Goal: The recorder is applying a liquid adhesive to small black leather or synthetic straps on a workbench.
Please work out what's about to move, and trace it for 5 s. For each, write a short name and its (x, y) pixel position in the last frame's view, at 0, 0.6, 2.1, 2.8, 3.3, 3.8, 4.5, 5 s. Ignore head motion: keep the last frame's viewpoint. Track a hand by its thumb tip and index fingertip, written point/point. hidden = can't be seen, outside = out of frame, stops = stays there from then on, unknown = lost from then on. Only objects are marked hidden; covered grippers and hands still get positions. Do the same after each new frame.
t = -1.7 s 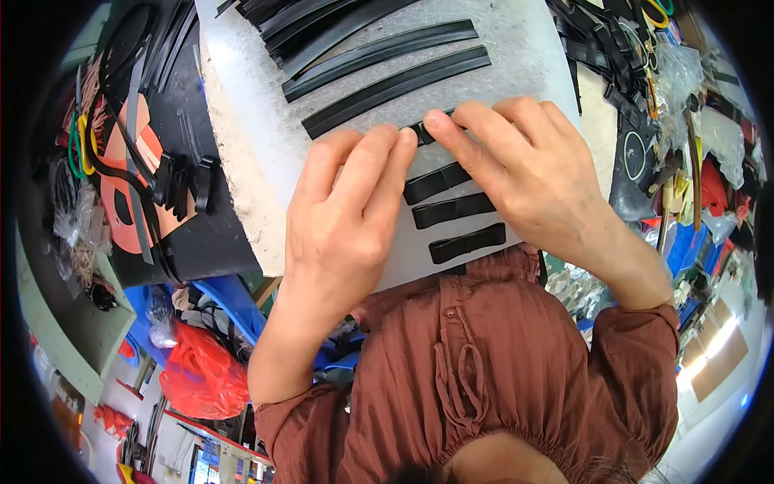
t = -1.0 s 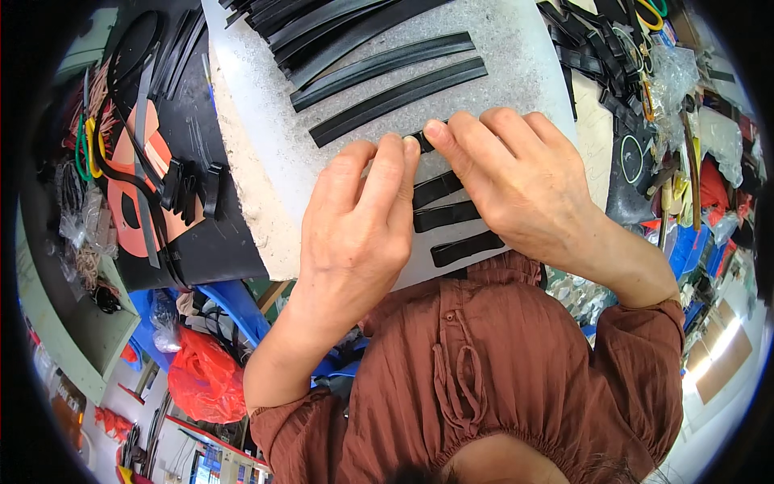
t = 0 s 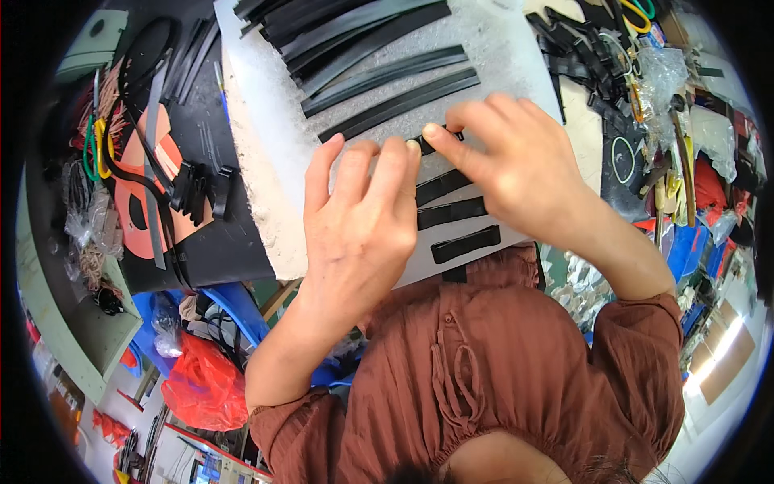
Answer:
short black leather loop: hidden hidden hidden hidden hidden hidden (605, 84) (532, 186)
small white glue bottle: hidden (542, 29) (506, 151) (500, 197) (506, 230) (528, 19) outside hidden
left hand: (394, 193)/(403, 153) (344, 209)/(365, 175) (389, 212)/(407, 196) (412, 241)/(430, 229) (432, 273)/(442, 263) (412, 267)/(434, 257) (415, 259)/(433, 252) (426, 258)/(431, 250)
right hand: (473, 157)/(442, 140) (516, 51)/(517, 9) (548, 178)/(516, 146) (536, 233)/(510, 201) (533, 263)/(522, 235) (511, 37)/(517, 12) (590, 77)/(596, 58) (543, 208)/(552, 191)

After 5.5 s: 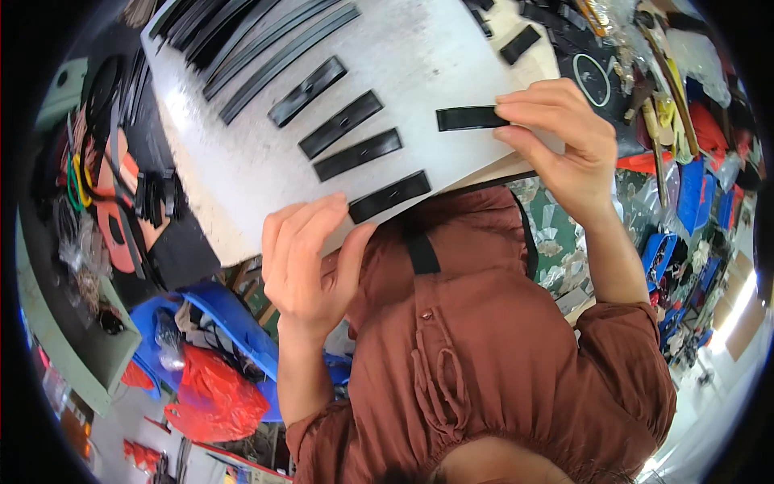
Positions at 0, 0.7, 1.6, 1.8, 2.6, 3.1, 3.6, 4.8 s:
folded black leather loop: (358, 155) (358, 155) (358, 155) (358, 155) (358, 155) (358, 155) (358, 155) (376, 178)
short black leather loop: (473, 117) (394, 193) (393, 193) (391, 193) (397, 189) (396, 192) (392, 189) hidden
left hand: (362, 222)/(342, 204) (365, 218)/(345, 201) (360, 215)/(349, 202) (360, 220)/(364, 203) (365, 237)/(381, 196) (373, 239)/(378, 199) (368, 237)/(383, 195) (356, 208)/(343, 179)
right hand: (496, 135)/(499, 108) (428, 202)/(417, 162) (429, 195)/(413, 158) (437, 197)/(414, 186) (442, 212)/(412, 189) (447, 220)/(406, 192) (448, 205)/(411, 187) (503, 125)/(495, 95)

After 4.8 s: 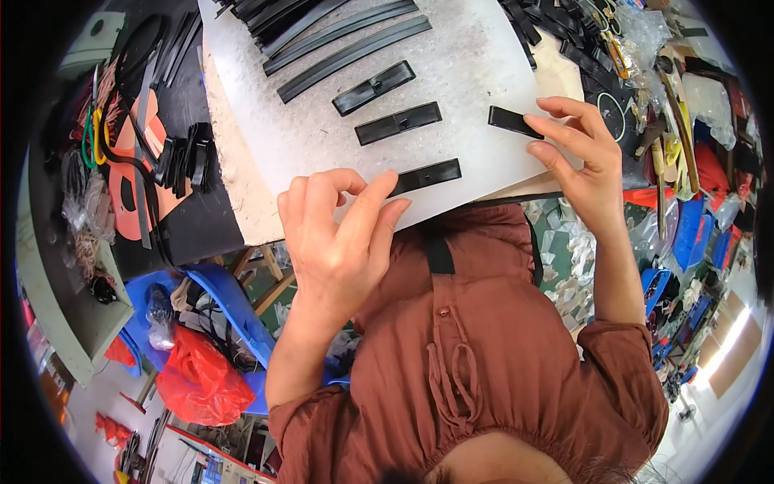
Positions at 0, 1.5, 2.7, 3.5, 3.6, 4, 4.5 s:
folded black leather loop: (422, 178) (420, 187) (415, 185) (402, 175) (284, 132) hidden hidden
folded black leather loop: (398, 122) (398, 122) (398, 122) (398, 122) (398, 122) (398, 122) (415, 149)
short black leather loop: (516, 122) (422, 182) (416, 184) (409, 172) (291, 128) hidden hidden
left hand: (392, 205)/(388, 174) (386, 199)/(370, 173) (378, 222)/(407, 183) (367, 206)/(382, 179) (272, 179)/(269, 157) (314, 166)/(308, 159) (373, 177)/(375, 160)
right hand: (531, 148)/(528, 120) (454, 189)/(444, 139) (454, 219)/(445, 192) (536, 31)/(539, 14) (532, 34)/(539, 17) (520, 94)/(508, 77) (519, 119)/(524, 96)

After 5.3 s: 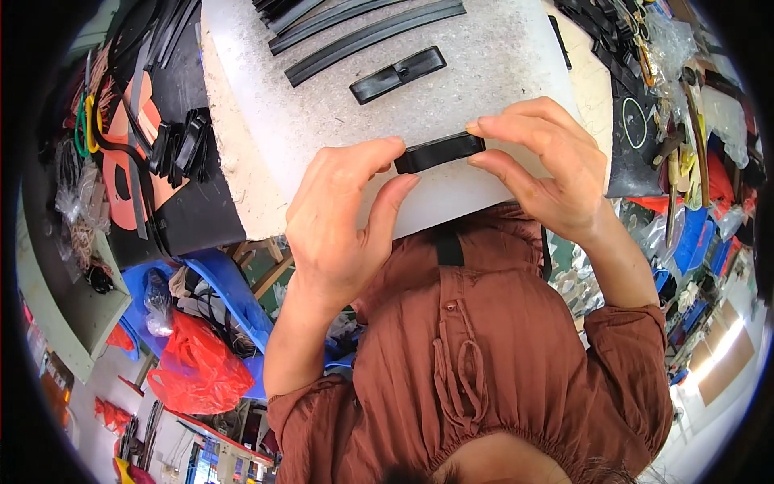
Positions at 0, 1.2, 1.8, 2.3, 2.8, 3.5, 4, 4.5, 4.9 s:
folded black leather loop: (440, 155) (433, 151) (436, 148) (438, 141) (434, 156) (419, 163) (169, 105) (178, 97) (178, 97)
folded black leather loop: (398, 74) (398, 74) (398, 74) (398, 74) (398, 74) (398, 74) (398, 74) (399, 75) (446, 149)
short black leather loop: (443, 149) (437, 148) (433, 145) (437, 137) (433, 153) (421, 160) (170, 102) (178, 96) (178, 96)
short black leather loop: (560, 41) (560, 41) (560, 41) (560, 41) (560, 41) (577, 75) (525, 95) (517, 99) (525, 89)
left hand: (401, 175)/(390, 140) (388, 192)/(425, 148) (407, 213)/(429, 154) (407, 202)/(431, 148) (343, 170)/(359, 127) (394, 186)/(392, 166) (177, 106)/(158, 102) (365, 112)/(350, 82) (399, 173)/(394, 146)
right hand: (476, 157)/(477, 121) (488, 179)/(463, 143) (489, 183)/(462, 142) (492, 186)/(470, 154) (582, 42)/(562, 11) (582, 55)/(568, 24) (554, 131)/(552, 112) (545, 120)/(546, 96) (546, 117)/(553, 90)

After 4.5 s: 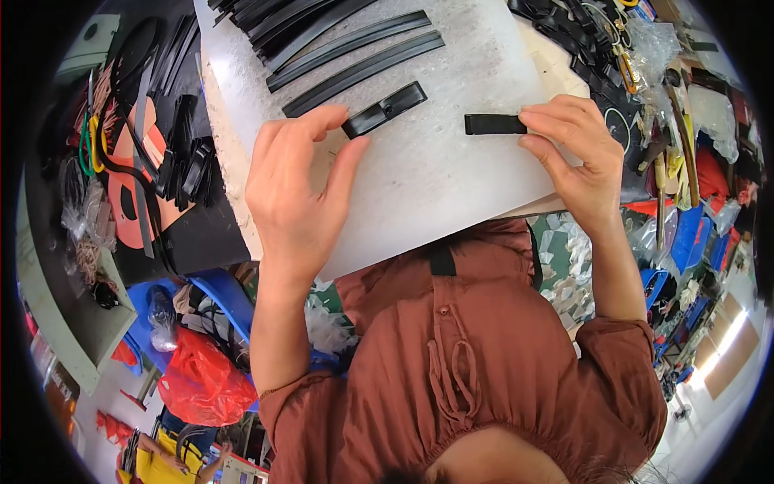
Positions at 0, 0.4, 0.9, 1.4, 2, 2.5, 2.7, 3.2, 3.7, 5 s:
folded black leather loop: (385, 110) (429, 177) (430, 190) (431, 189) (434, 185) (430, 180) (430, 181) (440, 180) (436, 182) (429, 187)
short black leather loop: (496, 123) (501, 115) (439, 184) (434, 183) (435, 183) (432, 176) (431, 177) (433, 179) (433, 178) (429, 186)
left hand: (357, 143)/(341, 117) (389, 199)/(382, 176) (399, 208)/(386, 175) (395, 204)/(387, 175) (390, 204)/(397, 188) (385, 219)/(420, 182) (397, 227)/(420, 183) (413, 233)/(425, 182) (411, 233)/(426, 184) (404, 223)/(405, 201)
right hand: (526, 139)/(524, 117) (525, 138)/(530, 113) (473, 191)/(472, 163) (466, 191)/(466, 158) (467, 189)/(457, 164) (476, 202)/(450, 180) (477, 204)/(449, 180) (482, 202)/(449, 181) (476, 205)/(444, 186) (475, 197)/(457, 175)

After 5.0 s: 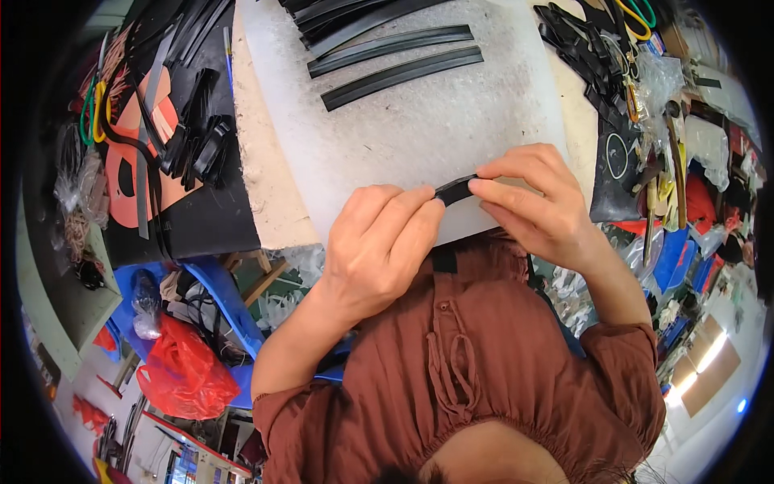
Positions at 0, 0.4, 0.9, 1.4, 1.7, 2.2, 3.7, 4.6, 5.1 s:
folded black leather loop: (452, 191) (453, 193) (456, 209) (447, 249) (333, 155) (196, 88) hidden hidden hidden
short black leather loop: (455, 190) (455, 191) (458, 206) (449, 247) (335, 155) (197, 87) hidden hidden hidden
long black leather strip: (402, 74) (402, 74) (402, 74) (402, 74) (402, 74) (395, 77) (427, 165) (465, 199) (470, 206)
long black leather strip: (389, 45) (389, 45) (389, 45) (389, 45) (389, 45) (389, 45) (423, 145) (433, 194) (433, 194)
long black leather strip: hidden hidden hidden hidden hidden hidden hidden (426, 79) (409, 131)
bunch of long black leather strips: (351, 17) (351, 17) (351, 17) (351, 17) (351, 17) (351, 17) (351, 17) (378, 27) (377, 39)
left hand: (422, 222)/(429, 201) (421, 229)/(432, 203) (413, 238)/(443, 217) (389, 261)/(412, 271) (319, 207)/(299, 178) (188, 102)/(178, 93) (381, 109)/(385, 77) (370, 137)/(379, 94) (460, 281)/(469, 241)
right hand: (489, 205)/(479, 182) (489, 198)/(480, 178) (487, 214)/(480, 198) (481, 250)/(486, 224) (472, 350)/(425, 302) (465, 93)/(447, 64) (480, 178)/(458, 153) (502, 204)/(489, 182) (469, 128)/(445, 106)

